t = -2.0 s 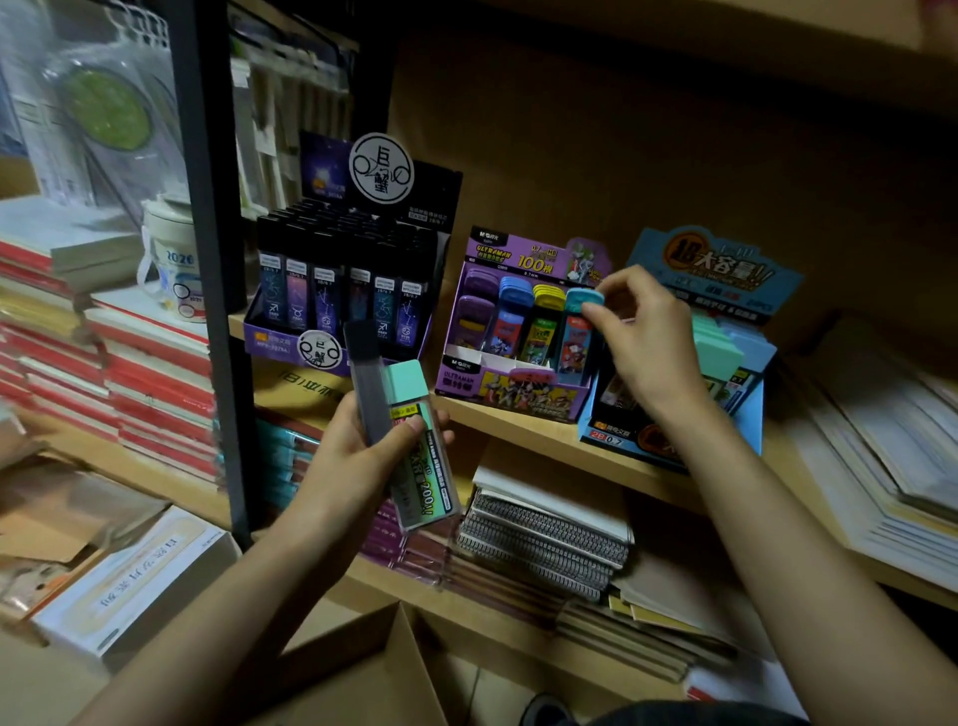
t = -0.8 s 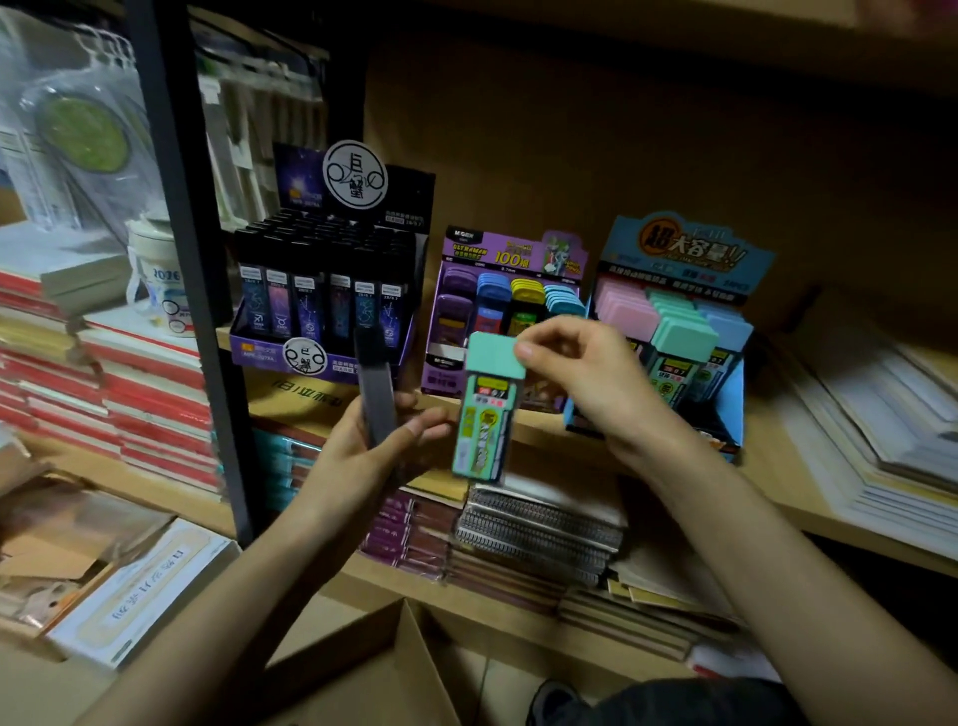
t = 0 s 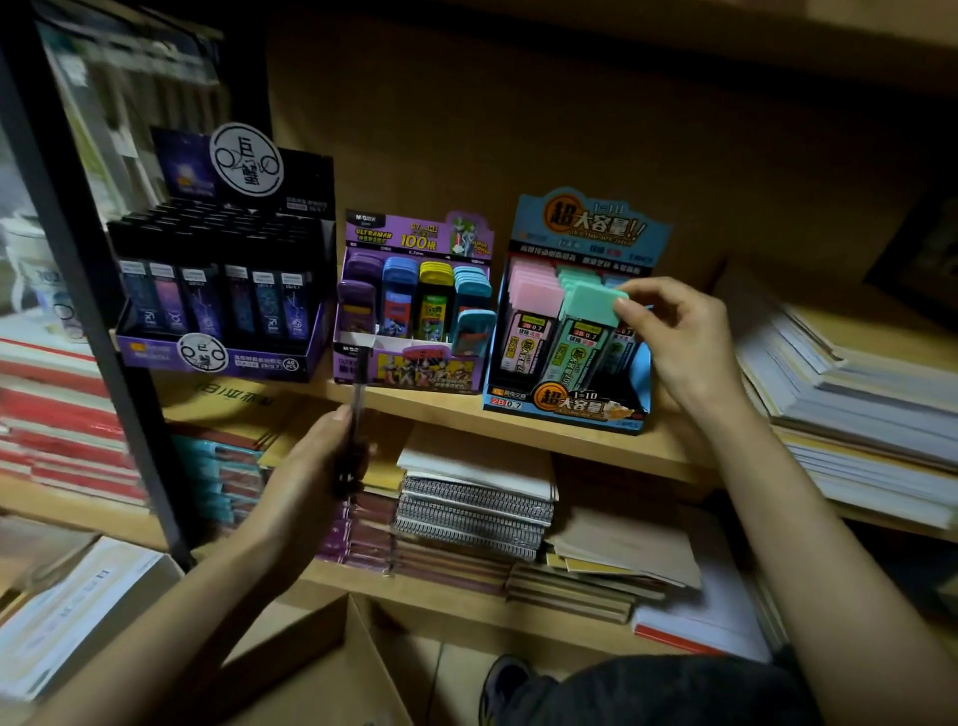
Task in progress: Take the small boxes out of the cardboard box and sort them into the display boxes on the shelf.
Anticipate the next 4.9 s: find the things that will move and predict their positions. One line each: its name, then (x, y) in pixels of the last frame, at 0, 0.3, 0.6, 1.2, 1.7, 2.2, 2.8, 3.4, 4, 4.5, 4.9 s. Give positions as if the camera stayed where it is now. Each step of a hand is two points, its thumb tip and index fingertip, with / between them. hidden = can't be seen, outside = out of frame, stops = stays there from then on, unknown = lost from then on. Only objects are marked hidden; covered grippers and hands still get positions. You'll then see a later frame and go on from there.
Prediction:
slim indigo lead case with black cap: (356, 416) (367, 427) (371, 431) (360, 419) (272, 283) (284, 304) (289, 307) stops
left hand: (351, 406)/(381, 415) (374, 431)/(386, 427) (377, 435)/(385, 429) (363, 424)/(369, 412) (191, 357)/(141, 319) (194, 361)/(132, 321) (136, 413)/(86, 360) outside outside outside outside
right hand: (616, 300)/(612, 285) (609, 310)/(603, 296) (605, 320)/(607, 311) (373, 372)/(375, 361) (277, 240)/(278, 228) (217, 244)/(216, 239) (230, 283)/(245, 284) (325, 686)/(324, 680) outside outside outside

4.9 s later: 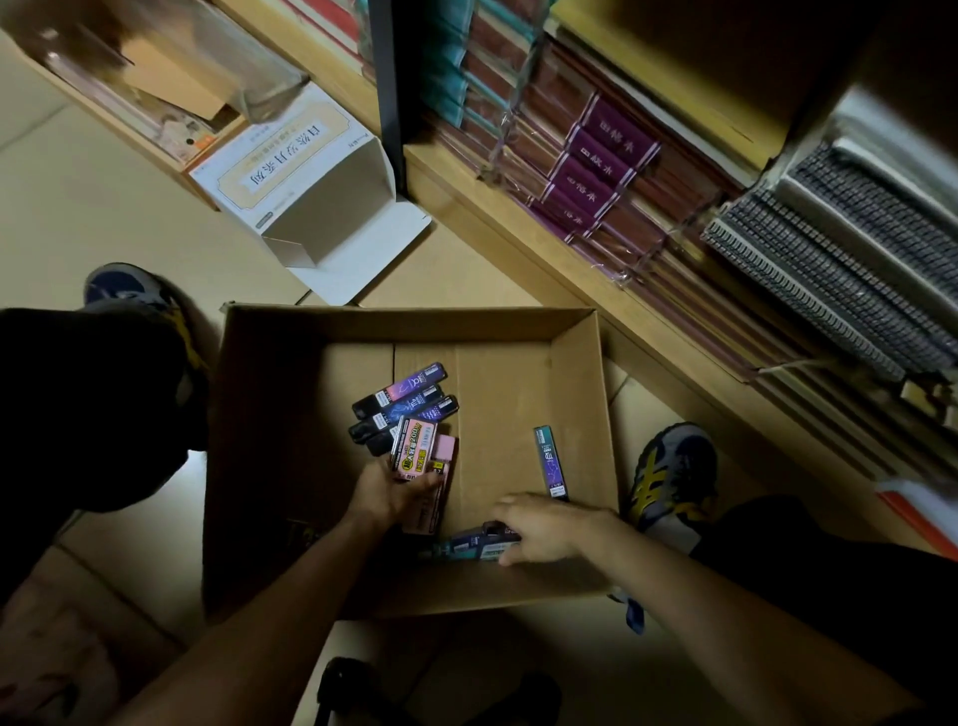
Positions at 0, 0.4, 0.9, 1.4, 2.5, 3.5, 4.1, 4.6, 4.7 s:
light blue lead case: (519, 543) (520, 537) (534, 486) (579, 458) hidden hidden hidden hidden hidden
pink lead case: (413, 452) (402, 449) (421, 435) (483, 407) outside hidden hidden hidden hidden
pink lead case: (442, 472) (428, 457) (446, 441) hidden hidden hidden hidden hidden hidden
left hand: (438, 478)/(426, 463) (423, 466)/(409, 442) (436, 445)/(428, 416) (500, 392)/(506, 377) outside/(950, 11) unknown
right hand: (496, 556)/(484, 524) (486, 533)/(490, 515) (497, 439)/(511, 418) (535, 371)/(536, 349) unknown

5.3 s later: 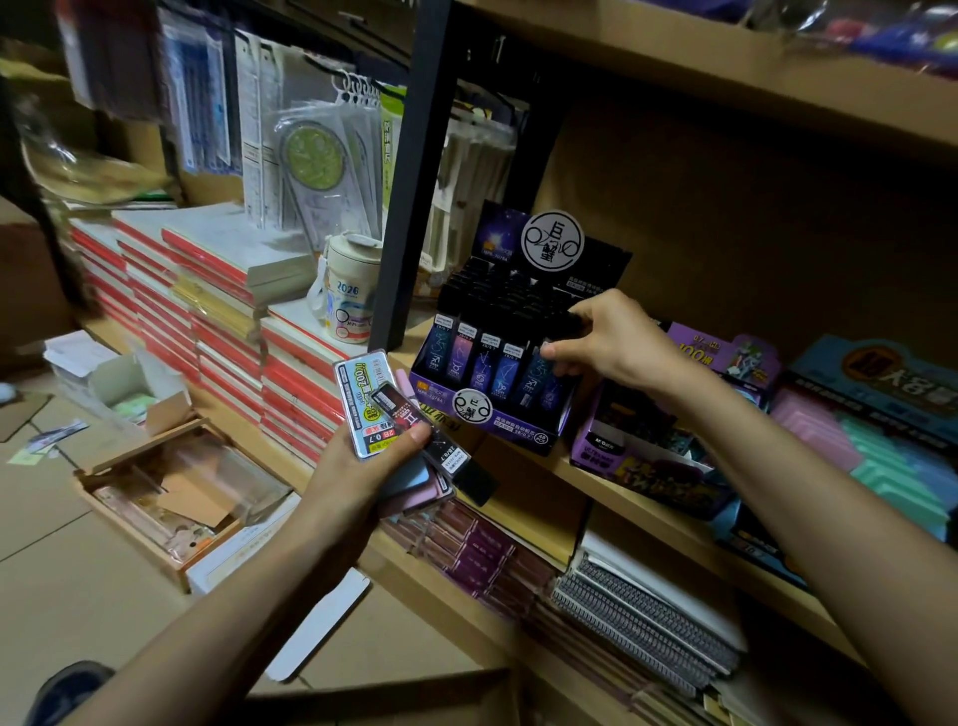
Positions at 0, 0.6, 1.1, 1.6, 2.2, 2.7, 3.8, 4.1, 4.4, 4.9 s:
light blue lead case: (377, 419) (381, 420) (395, 416) (397, 416) (411, 418) (495, 453) outside (939, 522) (944, 523) outside
pink lead case: (413, 494) (419, 492) (437, 486) (432, 493) (438, 501) (521, 541) (721, 557) (724, 556) (741, 564) (749, 553)
pink lead case: hidden hidden hidden (437, 422) (449, 425) (538, 456) (757, 547) (760, 543) (776, 553) (785, 544)
slim dark red lead case with black cap: (433, 443) (437, 442) (449, 435) (600, 363) (558, 390) stops
left hand: (422, 434)/(417, 407) (426, 435)/(420, 407) (442, 428)/(438, 411) (438, 435)/(429, 413) (450, 439)/(440, 412) (541, 465)/(543, 449) (763, 595)/(734, 532) (762, 590)/(736, 529) (774, 598)/(756, 535) (782, 597)/(752, 533)
right hand: (538, 350)/(545, 345) (525, 365)/(552, 362) (476, 449)/(470, 465) (604, 334)/(609, 342) (555, 363)/(571, 349) (517, 520)/(559, 505) outside outside/(933, 465) outside outside

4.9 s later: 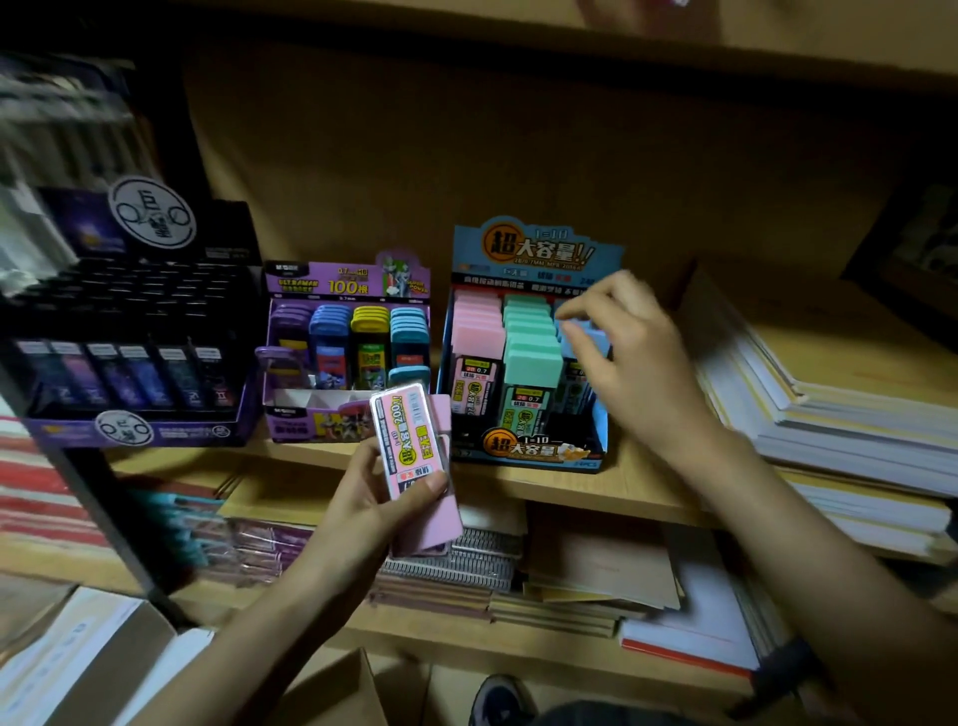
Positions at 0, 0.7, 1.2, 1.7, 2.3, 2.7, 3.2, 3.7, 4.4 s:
light blue lead case: (578, 371) (587, 353) stops
pink lead case: (415, 464) (396, 424) (470, 352) (468, 378) hidden hidden hidden hidden hidden
pink lead case: (443, 442) (366, 489) (329, 476) (330, 486) (450, 369) (468, 391) (453, 403) stops
left hand: (439, 493)/(426, 442) (376, 447)/(370, 419) (338, 482)/(323, 444) (332, 481)/(332, 453) (431, 400)/(429, 367) (393, 391)/(398, 339) (312, 518)/(326, 500) outside outside
right hand: (566, 321)/(563, 313) (445, 434)/(442, 418) (473, 321)/(465, 297) (456, 360)/(456, 337) (459, 342)/(445, 305) (468, 365)/(459, 337) (420, 427)/(419, 397) outside outside

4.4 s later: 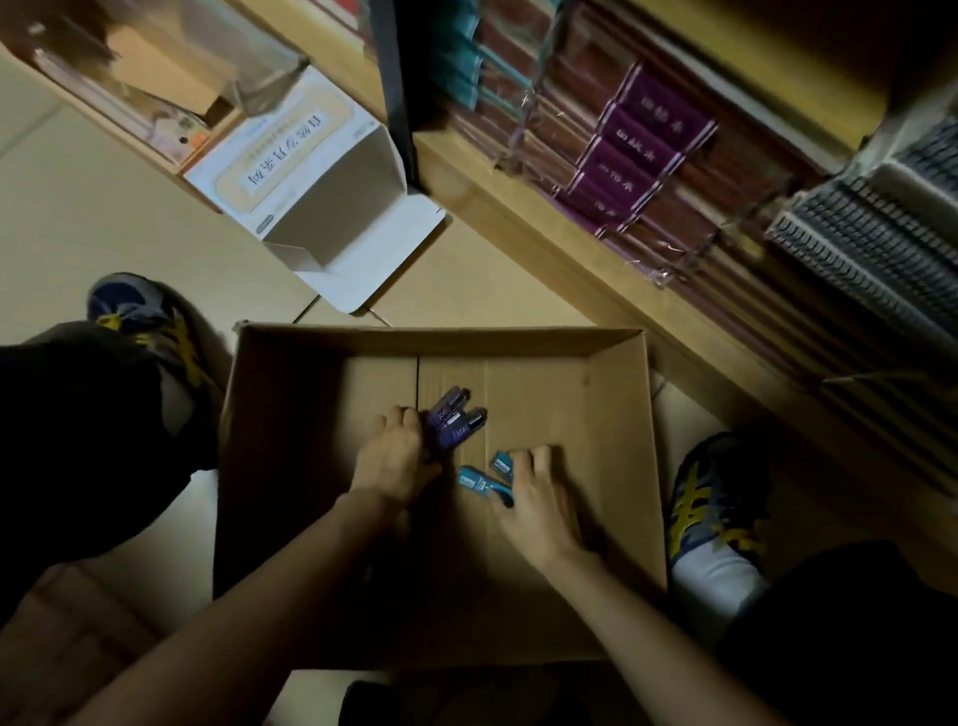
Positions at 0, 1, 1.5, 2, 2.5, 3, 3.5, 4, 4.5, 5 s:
blue-capped red cartoon lead case: hidden (422, 542) (554, 459) outside hidden hidden hidden hidden hidden hidden
slim turquoise lead case with black cap: (484, 484) (543, 466) (603, 447) hidden hidden hidden hidden hidden hidden hidden
bunch of slim purple lead cases: (446, 424) (376, 399) (496, 381) hidden hidden hidden hidden hidden hidden hidden
left hand: (438, 462)/(415, 418) (379, 434)/(385, 397) (504, 422)/(509, 383) (910, 233)/(767, 189) unknown
right hand: (490, 493)/(506, 457) (397, 541)/(394, 533) (558, 489)/(553, 447) outside unknown

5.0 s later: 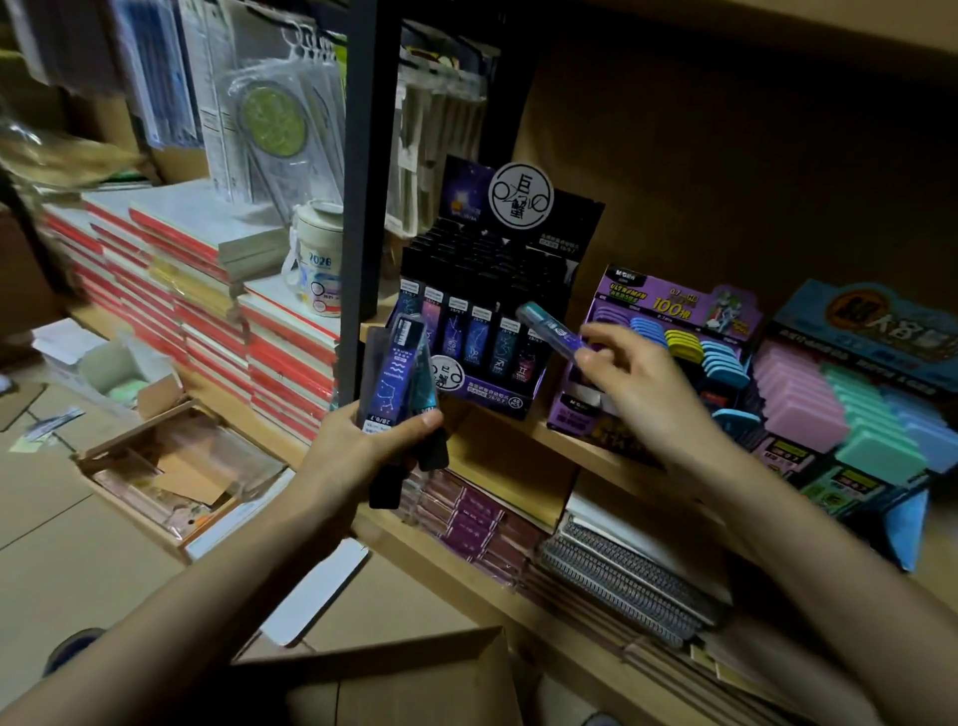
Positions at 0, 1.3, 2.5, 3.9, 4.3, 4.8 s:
slim purple-green lead case with black cap: (560, 337) (408, 306) (396, 312) stops
slim turquoise lead case with black cap: (427, 397) (351, 377) (451, 303) (423, 321) stops
slim blue lead case with black cap: hidden hidden hidden (388, 359) (476, 316) (448, 325)
bunch of slim purple lead cases: (389, 392) (307, 369) (298, 364) (298, 364) (320, 369) (323, 365)
left hand: (440, 419)/(423, 414) (353, 386)/(343, 386) (333, 369)/(338, 372) (352, 371)/(363, 373) (361, 385)/(359, 389) (333, 355)/(361, 387)
right hand: (575, 343)/(565, 330) (405, 291)/(411, 253) (462, 250)/(461, 240) (420, 398)/(409, 393) (493, 278)/(499, 293) (444, 280)/(458, 280)

